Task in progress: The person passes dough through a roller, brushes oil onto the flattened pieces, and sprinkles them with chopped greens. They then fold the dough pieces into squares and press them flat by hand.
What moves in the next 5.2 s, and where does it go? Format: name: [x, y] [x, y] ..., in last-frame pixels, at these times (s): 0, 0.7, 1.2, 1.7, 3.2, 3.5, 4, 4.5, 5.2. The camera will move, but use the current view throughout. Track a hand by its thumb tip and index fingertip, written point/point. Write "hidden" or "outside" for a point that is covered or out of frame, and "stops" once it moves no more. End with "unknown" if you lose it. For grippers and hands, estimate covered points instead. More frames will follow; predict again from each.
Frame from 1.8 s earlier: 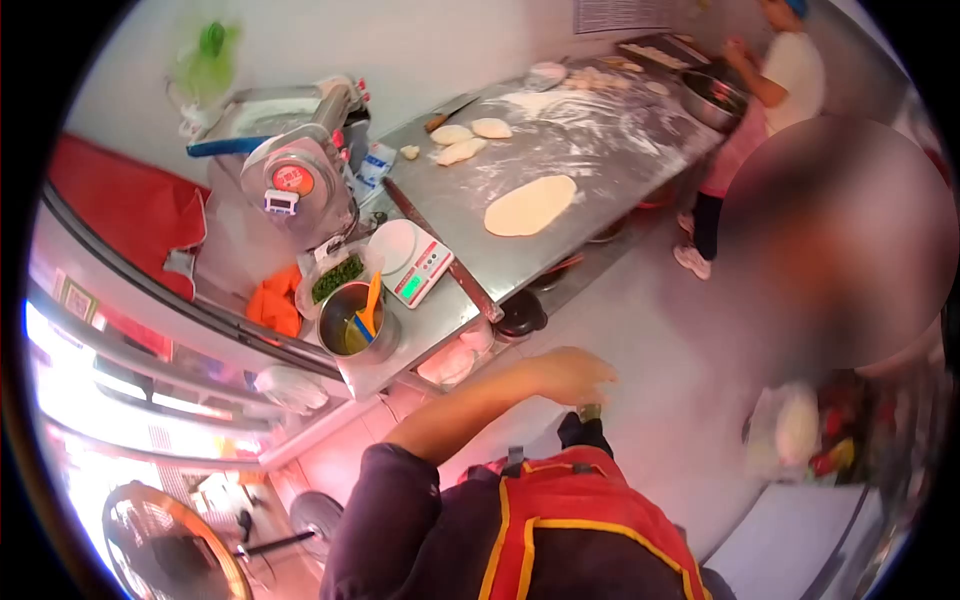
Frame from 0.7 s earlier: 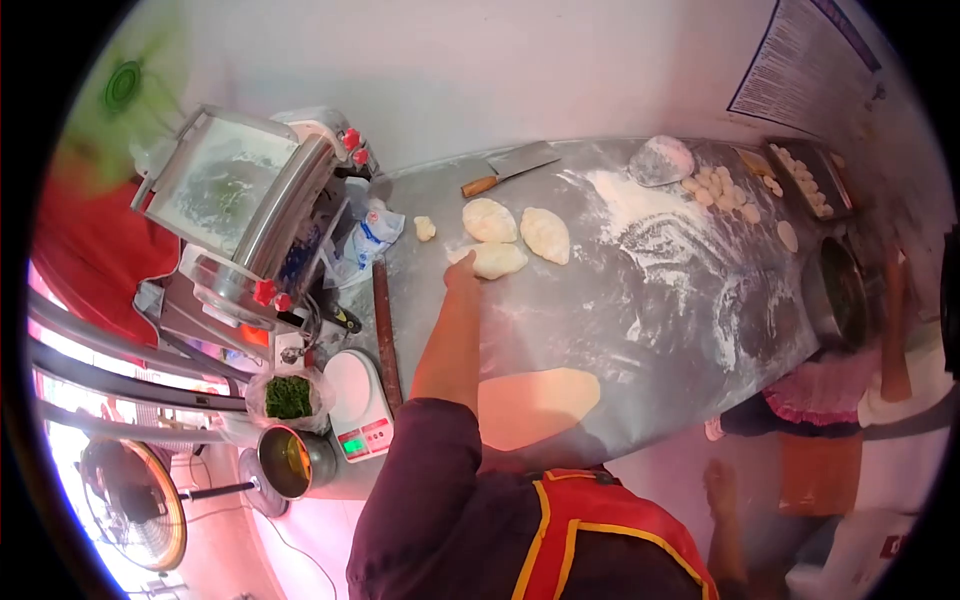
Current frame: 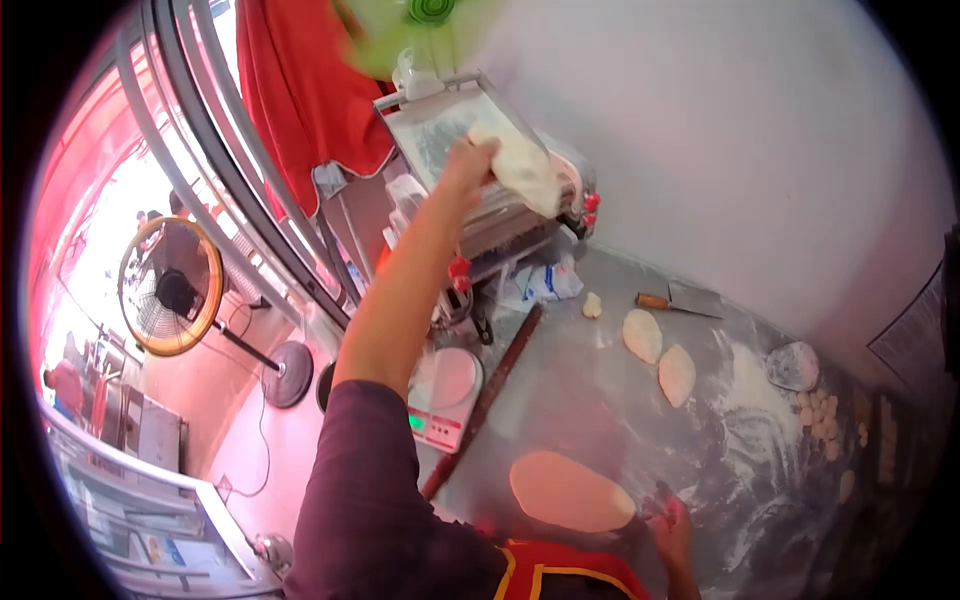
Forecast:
oval dough piece: [519, 167] [480, 177] [487, 180] [496, 190] [524, 268] [529, 274] [537, 283] [547, 298] [577, 366]
left hand: [497, 143]/[496, 138] [469, 192]/[483, 181] [463, 189]/[468, 183] [464, 189]/[472, 185] [468, 190]/[485, 191] [472, 189]/[485, 187] [478, 165]/[474, 144] [527, 286]/[537, 282] [517, 294]/[552, 293]
right hand: [659, 519]/[670, 501] [644, 227]/[644, 224] [533, 237]/[518, 239] [537, 239]/[524, 234] [533, 287]/[535, 280] [541, 300]/[545, 296] [563, 304]/[563, 298] [580, 319]/[575, 315] [640, 404]/[634, 398]

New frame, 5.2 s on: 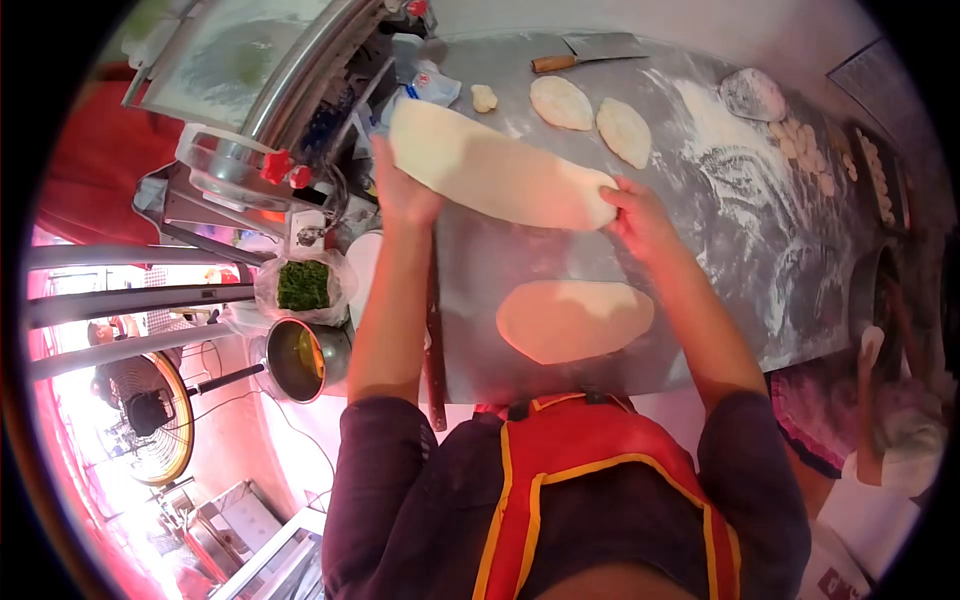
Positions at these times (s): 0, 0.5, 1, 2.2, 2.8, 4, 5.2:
oval dough piece: [502, 172] [582, 249] [564, 246] stops
oval dough piece: [624, 132] [624, 132] [621, 129] [258, 53] [260, 57] [310, 79] [357, 105]
left hand: [372, 140]/[415, 111] [511, 230]/[523, 224] [494, 229]/[493, 220] [252, 72]/[248, 63] [249, 71]/[244, 60] [254, 75]/[246, 70] [250, 66]/[248, 51]
right hand: [602, 188]/[590, 182] [675, 241]/[672, 237] [623, 135]/[634, 133] [493, 171]/[489, 147] [359, 78]/[362, 85] [347, 92]/[349, 92] [417, 108]/[421, 98]

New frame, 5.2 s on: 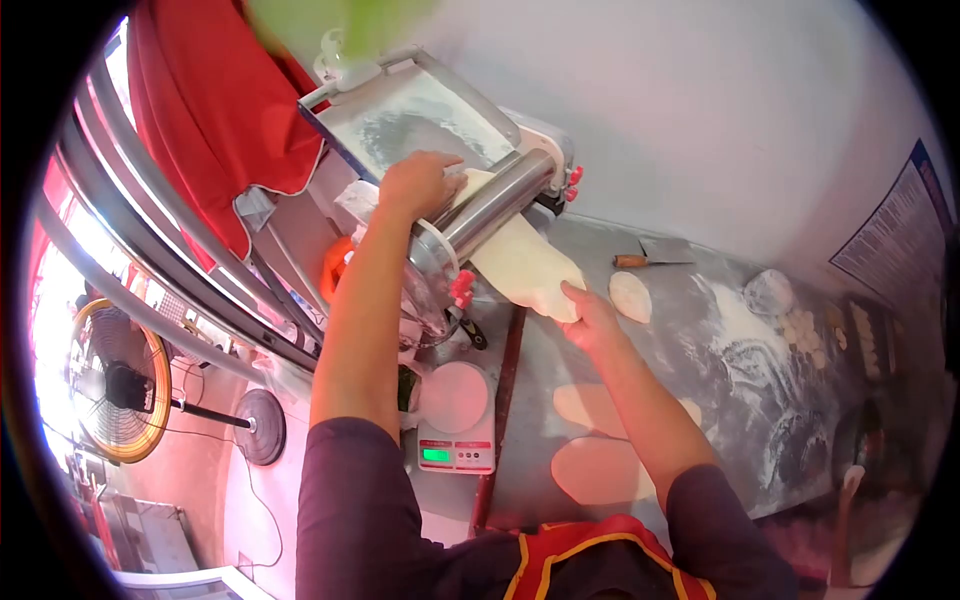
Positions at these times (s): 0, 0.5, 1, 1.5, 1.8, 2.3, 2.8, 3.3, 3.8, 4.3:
oval dough piece: [522, 261] [538, 266] [545, 286] [585, 325] [634, 362] [613, 361] stops
oval dough piece: [630, 297] [630, 297] [630, 297] [630, 297] [630, 297] [628, 295] [646, 332] [423, 143] [452, 171] [456, 175]
left hand: [461, 180]/[455, 161] [547, 327]/[556, 330] [506, 258]/[513, 238] [536, 283]/[553, 278] [588, 349]/[588, 336] [573, 346]/[565, 340] [630, 321]/[636, 319] [409, 134]/[389, 111] [449, 189]/[455, 173] [454, 187]/[457, 175]
right hand: [565, 283]/[560, 273] [591, 290]/[585, 275] [609, 313]/[600, 300] [645, 339]/[633, 330] [688, 364]/[684, 355] [629, 301]/[643, 300] [659, 330]/[665, 324] [636, 320]/[634, 304] [586, 294]/[582, 282] [517, 224]/[499, 230]

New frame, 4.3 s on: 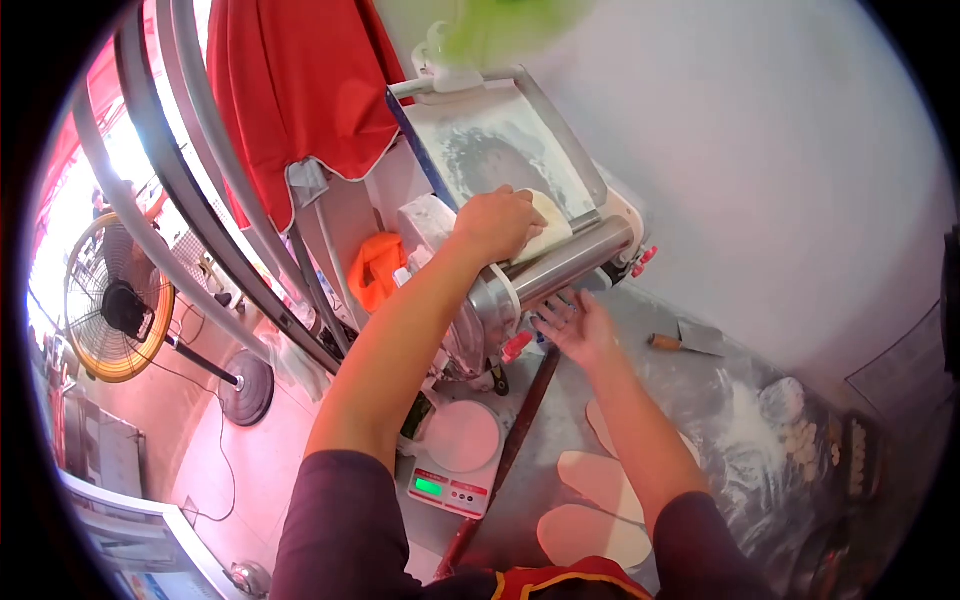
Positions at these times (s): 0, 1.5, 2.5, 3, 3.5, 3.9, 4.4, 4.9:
oval dough piece: [543, 226] [557, 304] [587, 339] [597, 358] [626, 384] [666, 391] [658, 390] [658, 390]
left hand: [535, 237]/[539, 223] [538, 246]/[533, 225] [586, 436]/[588, 431] [538, 313]/[563, 301] [579, 329]/[611, 325] [632, 367]/[628, 357] [614, 407]/[609, 392] [473, 495]/[465, 474]
right hand: [580, 289]/[559, 288] [572, 326]/[572, 314] [621, 367]/[616, 355] [636, 397]/[631, 381] [660, 410]/[651, 400] [703, 409]/[703, 403] [664, 406]/[676, 385] [582, 490]/[586, 461]

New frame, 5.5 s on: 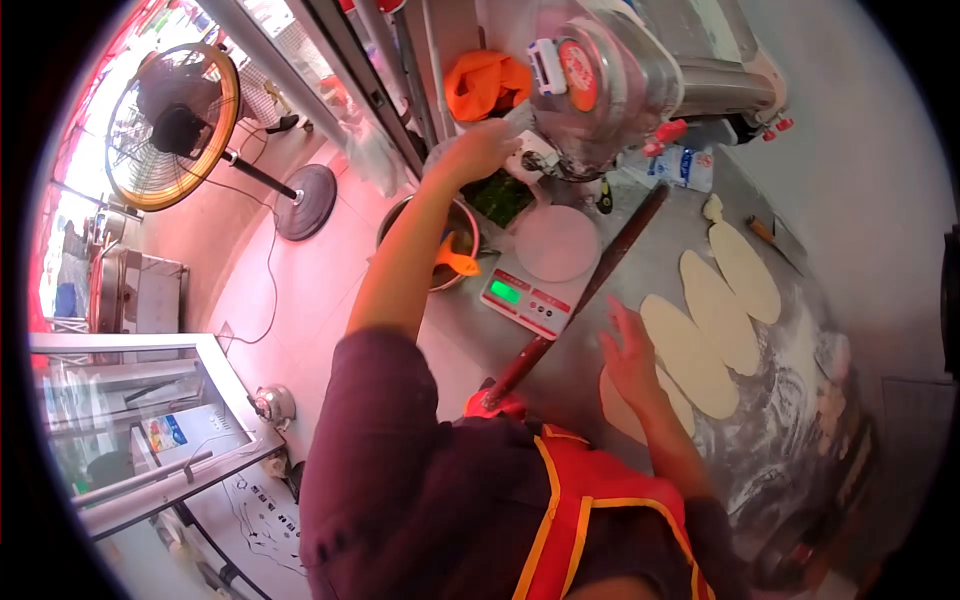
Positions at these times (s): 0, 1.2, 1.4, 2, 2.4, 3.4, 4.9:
steel pot of oil: [435, 243] [527, 253] [582, 275] [647, 303] [679, 293] [669, 267] [549, 264]
orange pastry brush with blue band: [453, 258] [551, 258] [615, 273] [687, 309] [746, 301] [772, 335] [672, 309]
left hand: [514, 144]/[512, 130] [459, 261]/[453, 268] [531, 274]/[516, 278] [611, 304]/[601, 298] [666, 280]/[649, 291] [660, 256]/[650, 271] [513, 265]/[515, 281]
right hand: [603, 337]/[612, 300] [539, 268]/[530, 249] [609, 290]/[605, 270] [698, 319]/[698, 297] [768, 310]/[758, 295] [788, 334]/[781, 330] [680, 313]/[677, 307]

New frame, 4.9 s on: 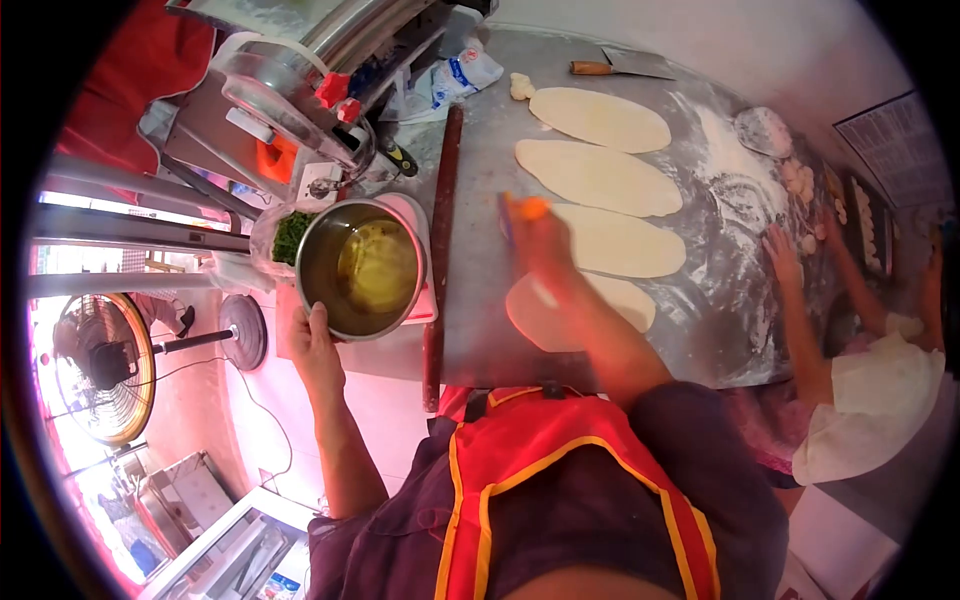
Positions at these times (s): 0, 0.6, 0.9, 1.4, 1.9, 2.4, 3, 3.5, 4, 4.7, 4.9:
steel pot of oil: [360, 270] [333, 304] [331, 308] [341, 285] [351, 260] [384, 257] [366, 269] [325, 309] [294, 349] [294, 325] [296, 322]
orange pastry brush with blue band: [523, 211] [547, 147] [596, 160] [595, 97] [680, 138] [604, 288] [505, 319] [643, 288] [319, 326] [302, 309] [302, 309]
left hand: [314, 303]/[328, 313] [297, 341]/[308, 357] [296, 349]/[305, 371] [299, 325]/[311, 344] [307, 297]/[319, 315] [333, 286]/[344, 303] [316, 293]/[325, 314] [285, 336]/[292, 359] [279, 382]/[291, 393] [277, 362]/[290, 370] [257, 373]/[262, 375]
right hand: [524, 212]/[519, 208] [554, 150]/[559, 149] [596, 148]/[592, 153] [600, 99]/[603, 103] [682, 125]/[681, 129] [619, 284]/[613, 281] [514, 327]/[516, 303] [640, 285]/[636, 275] [290, 338]/[289, 325] [488, 72]/[481, 69] [469, 82]/[472, 77]

